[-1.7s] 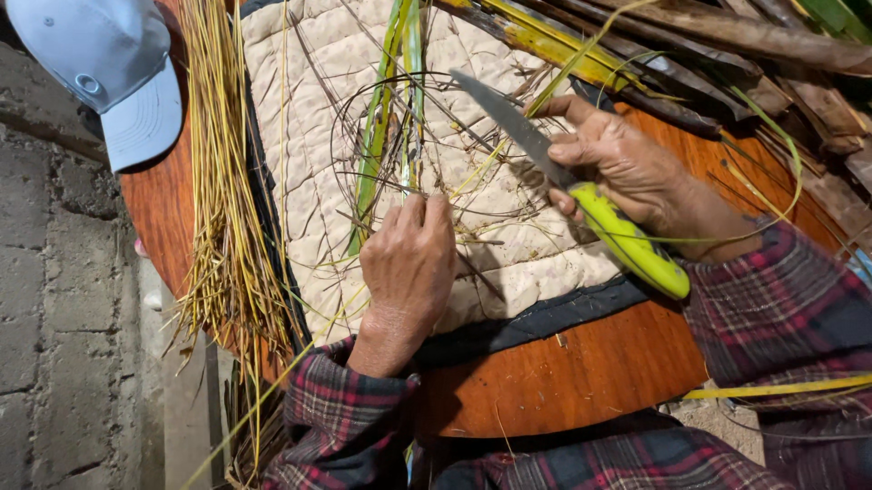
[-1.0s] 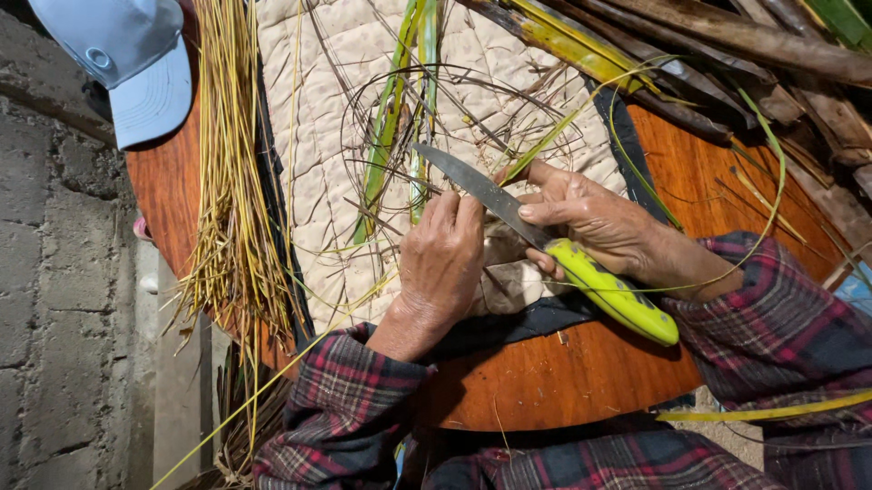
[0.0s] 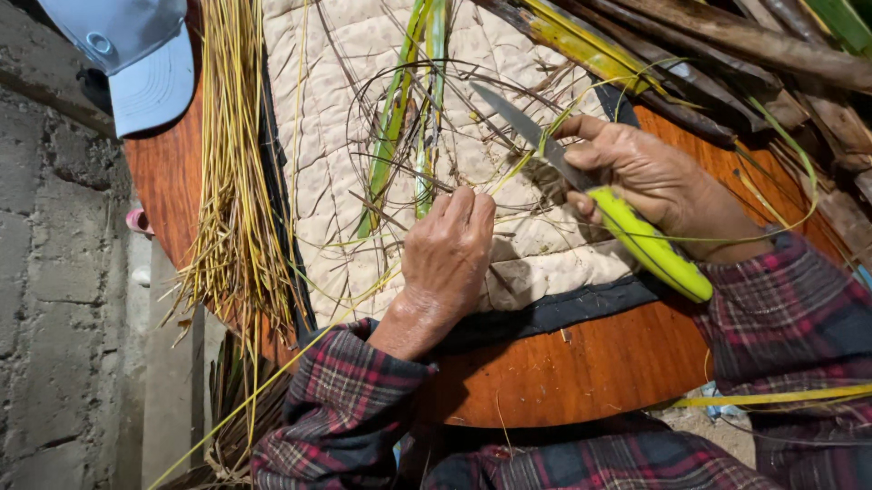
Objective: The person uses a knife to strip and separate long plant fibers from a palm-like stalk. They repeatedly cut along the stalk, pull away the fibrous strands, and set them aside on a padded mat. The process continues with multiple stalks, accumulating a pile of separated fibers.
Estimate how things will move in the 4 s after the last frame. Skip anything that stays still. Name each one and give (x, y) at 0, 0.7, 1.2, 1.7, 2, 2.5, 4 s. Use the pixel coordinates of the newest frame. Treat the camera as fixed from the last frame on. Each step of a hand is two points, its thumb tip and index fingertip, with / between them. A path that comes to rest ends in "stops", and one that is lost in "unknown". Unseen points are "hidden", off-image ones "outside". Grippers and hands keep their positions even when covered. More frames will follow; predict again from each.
knife with yellow-green handle: (591, 191) (583, 202) (555, 244) (576, 220) (599, 182) (626, 152) (579, 239)
thin pale yellow fiber strand: (488, 193) (479, 191) (449, 220) (453, 221) (458, 214) (439, 217) (409, 170)
left hand: (472, 203)/(480, 220) (473, 213)/(469, 208) (469, 216)/(471, 215) (462, 213)/(469, 222) (464, 216)/(468, 220) (450, 207)/(454, 217) (389, 154)/(388, 140)
right hand: (558, 160)/(557, 132) (556, 165)/(534, 138) (527, 213)/(502, 184) (542, 190)/(531, 164) (566, 144)/(562, 124) (607, 127)/(601, 96) (545, 217)/(516, 186)

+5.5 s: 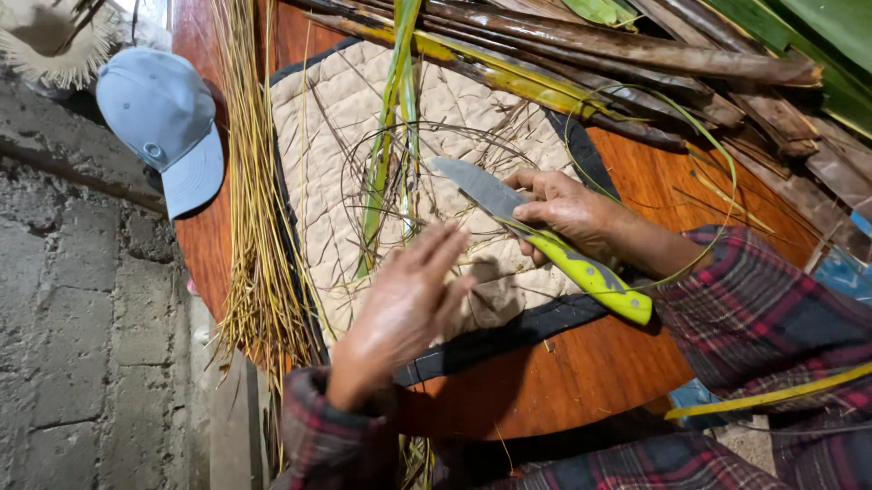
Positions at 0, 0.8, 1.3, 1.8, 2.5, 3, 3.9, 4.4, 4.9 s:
knife with yellow-green handle: (537, 237) (655, 96) (664, 110) (606, 145) (604, 151) (598, 201) (660, 129) (678, 115) (585, 123)
green leaf strips: (394, 116) (394, 116) (388, 108) (389, 89) (391, 92) (395, 96) (391, 105) (398, 105) (402, 106)
long dried brown palm leaf: (627, 48) (600, 42) (586, 60) (511, 80) (537, 100) (537, 100) (610, 40) (593, 42) (567, 57)
left hand: (473, 281)/(468, 235) (513, 203)/(508, 166) (419, 177)/(396, 151) (402, 185)/(400, 157) (394, 185)/(391, 161) (415, 185)/(395, 157) (408, 187)/(397, 159) (407, 185)/(392, 154) (418, 185)/(403, 151)
right hand: (514, 217)/(496, 199) (639, 61)/outside (657, 75)/(656, 31) (573, 108)/(580, 20) (578, 130)/(564, 91) (544, 175)/(556, 152) (635, 97)/(636, 72) (668, 51)/(660, 66) (549, 109)/(567, 87)

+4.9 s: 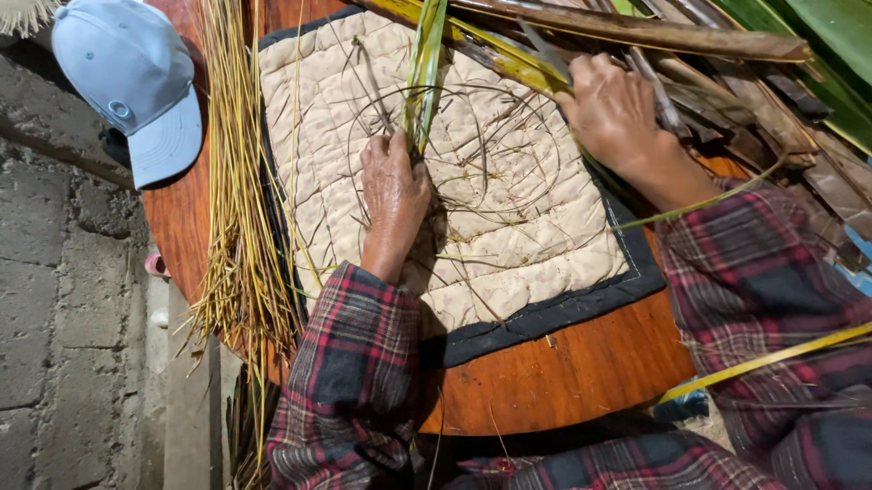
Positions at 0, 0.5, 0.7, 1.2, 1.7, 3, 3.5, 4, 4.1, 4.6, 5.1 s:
knife with yellow-green handle: (593, 116) (618, 113) (630, 111) (664, 107) (599, 155) (583, 132) (612, 75) (569, 151) (576, 142) (557, 218) (541, 251)
yellow and brown palm leaf: (497, 52) (506, 54) (513, 51) (525, 38) (447, 69) (429, 96) (373, 116) (321, 123) (248, 131) (396, 94) (436, 118)
green leaf strips: (424, 75) (424, 76) (428, 73) (423, 72) (373, 111) stops
narrow dark brown palm leaf: hidden hidden hidden hidden hidden (528, 65) (517, 70) (537, 112) stops
left hand: (416, 169)/(403, 131) (415, 172)/(405, 132) (415, 171)/(405, 131) (417, 172)/(409, 135) (461, 152)/(468, 140) (446, 176)/(445, 161) (355, 166)/(351, 169) (260, 247)/(214, 237) (156, 258)/(182, 241) (394, 179)/(392, 177) (397, 200)/(402, 175)
right hand: (558, 98)/(578, 77) (644, 102)/(631, 88) (632, 109)/(639, 113) (636, 73)/(653, 101) (562, 168)/(563, 166) (559, 106)/(545, 102) (604, 64)/(601, 51) (544, 110)/(530, 105) (555, 107)/(546, 103) (517, 180)/(486, 105) (509, 216)/(469, 158)

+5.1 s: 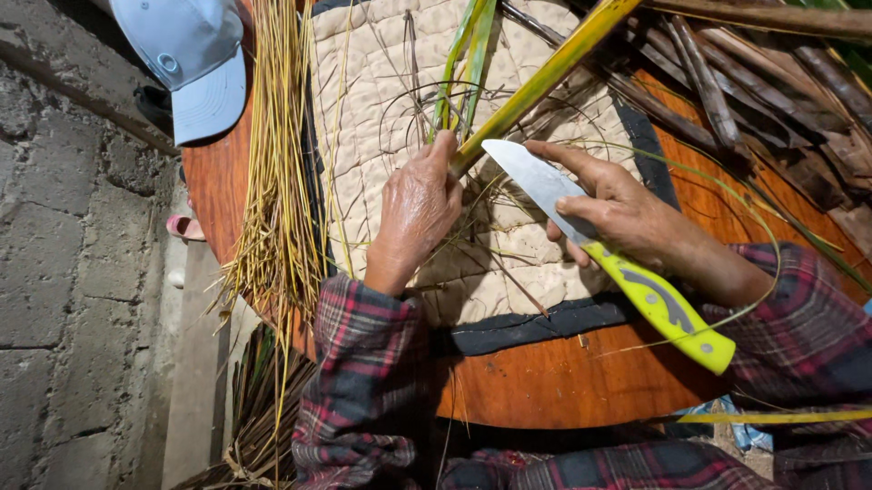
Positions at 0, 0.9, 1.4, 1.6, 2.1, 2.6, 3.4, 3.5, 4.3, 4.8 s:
knife with yellow-green handle: (591, 246) (582, 254) (582, 248) (582, 247) (582, 247) (584, 246) (586, 246) (586, 247) (580, 249) (581, 208)
yellow and brown palm leaf: (538, 88) (540, 93) (539, 98) (541, 99) (542, 100) (542, 100) (542, 104) (542, 105) (533, 105) (570, 123)
left hand: (445, 180)/(453, 155) (464, 136)/(457, 136) (478, 152)/(474, 147) (482, 145)/(476, 145) (475, 149)/(476, 156) (476, 155)/(477, 159) (478, 154)/(477, 158) (480, 153)/(479, 157) (482, 153)/(483, 160) (515, 173)/(513, 181)
right hand: (563, 207)/(526, 144) (550, 215)/(522, 153) (554, 209)/(529, 149) (554, 208)/(530, 149) (555, 210)/(532, 152) (552, 210)/(531, 150) (553, 212)/(529, 153) (553, 213)/(528, 155) (548, 209)/(528, 152) (555, 166)/(550, 144)

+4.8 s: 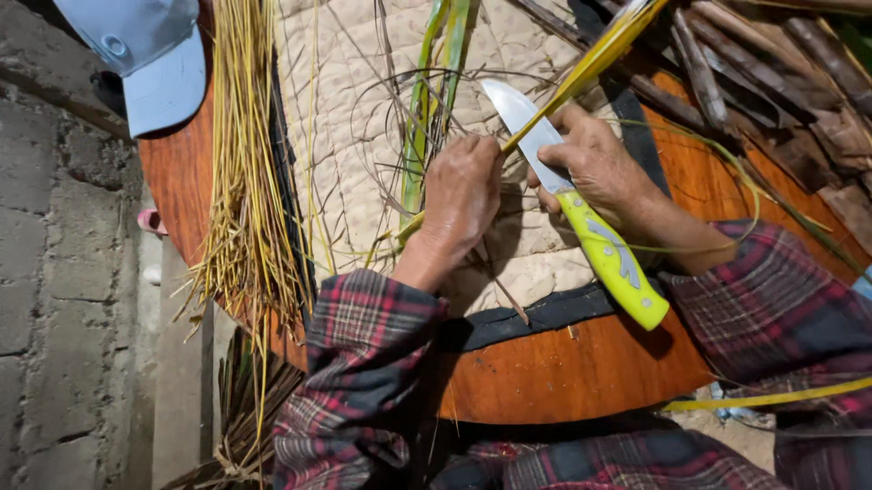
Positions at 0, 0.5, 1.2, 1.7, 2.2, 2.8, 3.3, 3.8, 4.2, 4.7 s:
knife with yellow-green handle: (565, 196) (598, 154) (562, 195) (660, 101) (673, 113) (644, 135) (638, 157) (666, 119) (665, 123) (600, 224)
yellow and brown palm leaf: (552, 105) (550, 88) (559, 90) (518, 94) (492, 67) (491, 65) (572, 98) (687, 36) (688, 56) (525, 177)
left hand: (496, 160)/(494, 169) (469, 151)/(459, 162) (500, 136)/(491, 129) (449, 130)/(443, 139) (433, 116)/(425, 123) (436, 109)/(425, 112) (490, 132)/(497, 129) (470, 128)/(469, 95) (475, 122)/(501, 111) (449, 115)/(494, 131)
right hand: (537, 152)/(531, 128) (570, 105)/(558, 96) (546, 136)/(537, 116) (651, 55)/(650, 42) (672, 42)/(681, 23) (609, 100)/(600, 75) (629, 65)/(605, 98) (723, 27)/(672, 45) (695, 37)/(748, 8) (547, 169)/(530, 113)

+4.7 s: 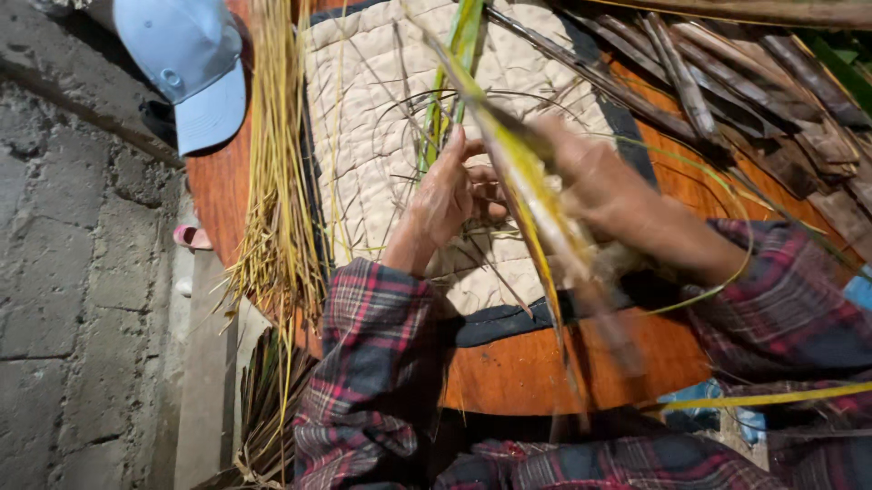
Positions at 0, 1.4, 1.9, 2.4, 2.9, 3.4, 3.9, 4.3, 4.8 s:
knife with yellow-green handle: (593, 225) (581, 228) (582, 215) (580, 226) (626, 131) (639, 129) (666, 124) (658, 133) (648, 137)
yellow and brown palm leaf: (525, 184) (468, 152) (483, 163) (507, 174) (472, 271) (419, 227) (445, 144) (444, 111) (428, 97)
thin yellow leaf midrib: hidden hidden hidden hidden (547, 173) (538, 195) (552, 192) (544, 206) (542, 200)
left hand: (459, 131)/(501, 146) (503, 186)/(486, 156) (496, 220)/(490, 204) (498, 252)/(496, 231) (464, 323)/(461, 318) (430, 280)/(427, 273) (459, 154)/(460, 150) (459, 91)/(441, 77) (437, 48)/outside
right hand: (544, 176)/(528, 127) (549, 205)/(515, 154) (543, 184)/(515, 144) (533, 203)/(509, 174) (595, 101)/(582, 94) (616, 85)/(605, 85) (632, 81)/(641, 95) (620, 91)/(640, 98) (610, 93)/(614, 112)

